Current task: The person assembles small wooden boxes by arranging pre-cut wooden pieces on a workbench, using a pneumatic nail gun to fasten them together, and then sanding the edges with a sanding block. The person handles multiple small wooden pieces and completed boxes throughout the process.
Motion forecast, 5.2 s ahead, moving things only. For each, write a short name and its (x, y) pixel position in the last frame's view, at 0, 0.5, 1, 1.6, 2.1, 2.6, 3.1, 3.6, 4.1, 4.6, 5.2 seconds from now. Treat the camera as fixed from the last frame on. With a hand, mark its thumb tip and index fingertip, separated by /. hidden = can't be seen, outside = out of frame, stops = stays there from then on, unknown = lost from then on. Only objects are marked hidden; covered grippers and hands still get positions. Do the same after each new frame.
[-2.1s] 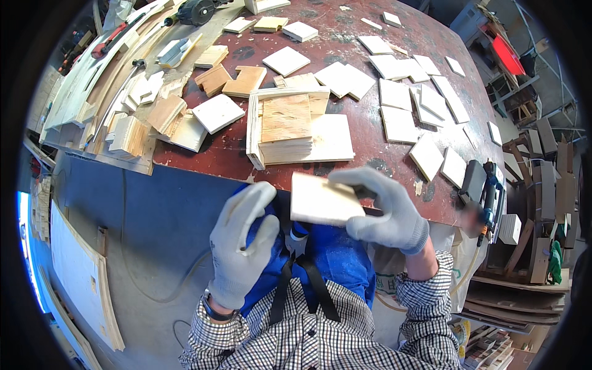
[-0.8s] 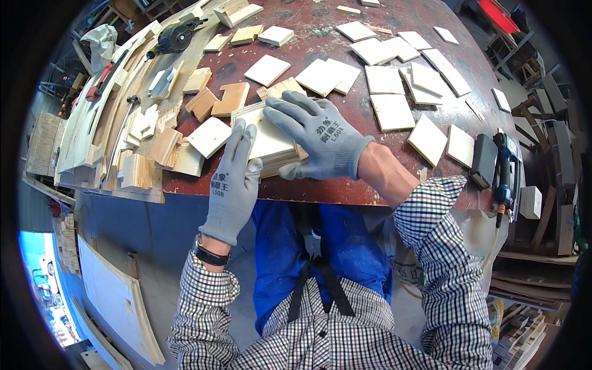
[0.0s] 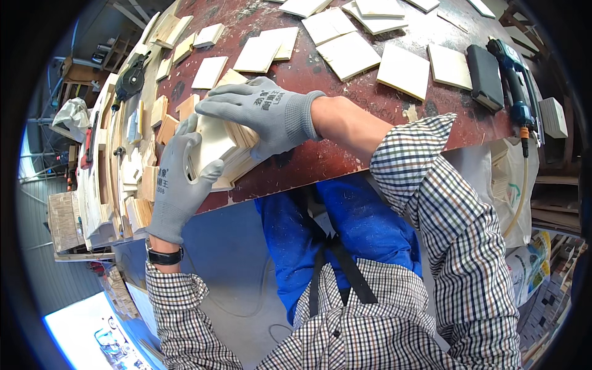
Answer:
pale square plywood piece: (213, 143) (204, 145) (198, 150) (200, 150) (202, 151) (210, 144) (213, 142) (215, 142) (214, 143) (213, 142) (208, 148)
left hand: (223, 163)/(200, 133) (220, 171)/(206, 131) (218, 181)/(199, 146) (220, 181)/(198, 138) (227, 185)/(198, 136) (231, 179)/(206, 134) (232, 174)/(210, 133) (233, 174)/(211, 133) (226, 179)/(213, 131) (229, 178)/(211, 133) (215, 179)/(203, 140)
right hand: (250, 154)/(198, 109) (307, 159)/(299, 128) (304, 171)/(295, 142) (303, 172)/(295, 144) (307, 173)/(299, 140) (234, 170)/(244, 128) (245, 170)/(241, 128) (244, 165)/(241, 124) (249, 166)/(242, 123) (245, 165)/(243, 122) (296, 154)/(292, 100)

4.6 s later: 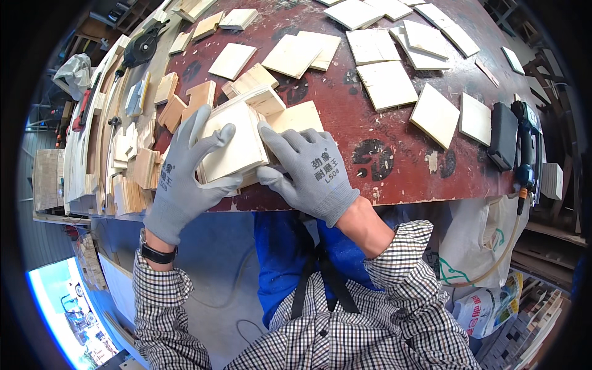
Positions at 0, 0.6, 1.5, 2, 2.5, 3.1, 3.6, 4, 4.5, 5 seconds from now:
pale square plywood piece: (231, 142) (222, 145) (193, 109) (195, 180) (204, 176) (210, 183) stops
blue pneumatic nail gun: (527, 143) (527, 143) (525, 134) (558, 156) (573, 261) (541, 230) (508, 213) (480, 186) (306, 106) (291, 88)
left hand: (240, 181)/(230, 131) (224, 179)/(219, 136) (173, 135)/(173, 111) (202, 201)/(182, 178) (201, 199)/(183, 168) (255, 169)/(248, 131) (242, 172)/(240, 129) (252, 166)/(245, 128) (256, 164)/(247, 130) (258, 163)/(245, 139)
right hand: (262, 174)/(267, 126) (324, 180)/(334, 125) (517, 138)/(528, 126) (550, 155)/(553, 153) (564, 285)/(560, 284) (517, 288)/(520, 247) (496, 267)/(492, 241) (462, 256)/(462, 213) (289, 146)/(302, 126) (276, 118)/(298, 113)

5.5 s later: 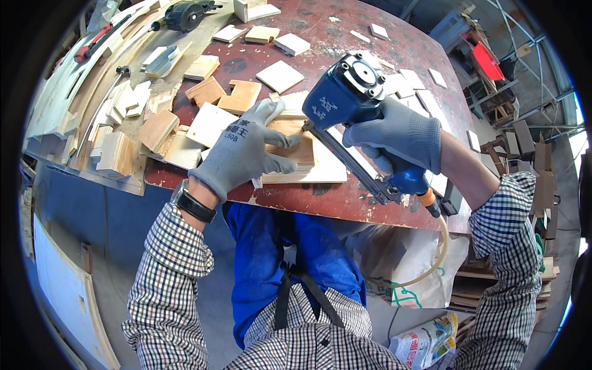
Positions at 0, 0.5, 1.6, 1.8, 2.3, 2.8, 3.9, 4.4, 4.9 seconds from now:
blue pneumatic nail gun: (361, 120) (359, 131) (336, 139) (338, 139) (339, 135) (389, 232) (411, 258) (431, 241) (409, 166)
left hand: (288, 166)/(283, 143) (284, 159)/(283, 141) (282, 140)/(291, 131) (285, 139)/(292, 129) (279, 137)/(293, 131) (232, 135)/(237, 106) (215, 147)/(219, 124) (231, 320)/(226, 317) (253, 315)/(245, 321)
right hand: (348, 139)/(356, 142) (345, 144)/(348, 145) (329, 164)/(335, 161) (330, 162)/(342, 170) (331, 168)/(338, 164) (382, 254)/(379, 230) (399, 276)/(399, 268) (422, 256)/(424, 249) (395, 172)/(407, 153)

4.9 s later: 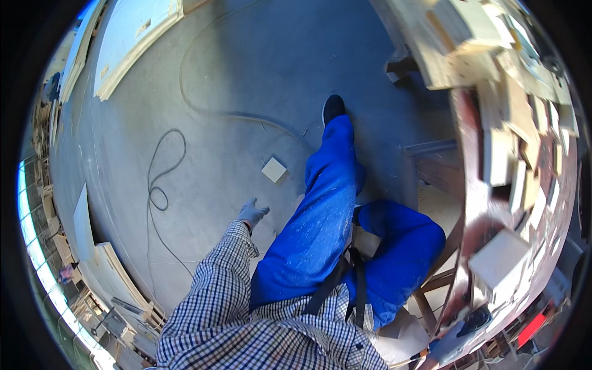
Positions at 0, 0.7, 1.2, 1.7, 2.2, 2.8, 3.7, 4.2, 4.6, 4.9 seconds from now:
pale square plywood piece: (274, 169) (262, 195) (267, 208) (286, 136) (489, 260) (491, 234) (492, 243) (493, 236) (493, 242) (493, 243)
blue pneumatic nail gun: (467, 326) hidden hidden (465, 303) (461, 301) (461, 303) stops
left hand: (267, 210)/(252, 200) (279, 194)/(268, 206) (258, 195)/(269, 201) (264, 122)/(318, 128) (471, 283)/(520, 282) (480, 259)/(526, 223) (484, 270)/(514, 253) (518, 261)/(528, 234) (487, 262)/(516, 250) (497, 258)/(513, 244)
right hand: (463, 318)/(475, 319) (493, 328)/(507, 330) (469, 357)/(482, 356) (456, 291)/(472, 302) (454, 285)/(469, 297) (453, 287)/(469, 299) stops

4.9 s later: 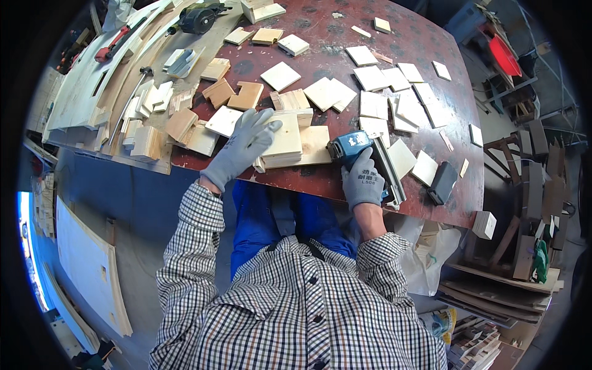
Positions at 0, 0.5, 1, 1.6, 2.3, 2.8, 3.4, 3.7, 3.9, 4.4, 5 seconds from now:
left hand: (268, 142)/(271, 119) (264, 131)/(273, 119) (265, 126)/(272, 116) (265, 128)/(270, 118) (268, 156)/(267, 122) (262, 159)/(263, 120) (266, 159)/(266, 112) (267, 148)/(271, 111) (270, 136)/(281, 119) (281, 155)/(277, 121) (269, 151)/(274, 117)
right hand: (343, 169)/(370, 149) (319, 166)/(325, 144) (287, 172)/(303, 137) (306, 137)/(299, 122) (295, 156)/(293, 134) (276, 156)/(291, 133) (276, 161)/(297, 131) (282, 160)/(302, 131) (284, 161)/(302, 132) (284, 159)/(304, 131) (281, 156)/(303, 129)

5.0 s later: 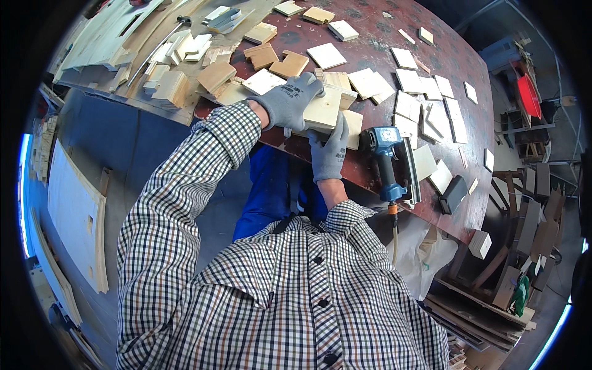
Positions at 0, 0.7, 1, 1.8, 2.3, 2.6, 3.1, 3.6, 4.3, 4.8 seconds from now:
pale square plywood piece: (320, 107) (314, 105) (316, 106) (321, 108) (322, 113) (323, 114) (319, 113) (321, 115) (321, 121) (317, 108)
blue pneumatic nail gun: (388, 160) (388, 156) (397, 145) (377, 106) (370, 102) (366, 102) (354, 110) (358, 106) (354, 111) (431, 181)
right hand: (311, 134)/(340, 112) (369, 166)/(394, 149) (385, 154)/(403, 149) (367, 111)/(368, 113) (359, 114)/(362, 111) (355, 112)/(359, 113) (345, 120)/(347, 123) (347, 120)/(351, 123) (347, 126)/(346, 122) (423, 199)/(443, 180)

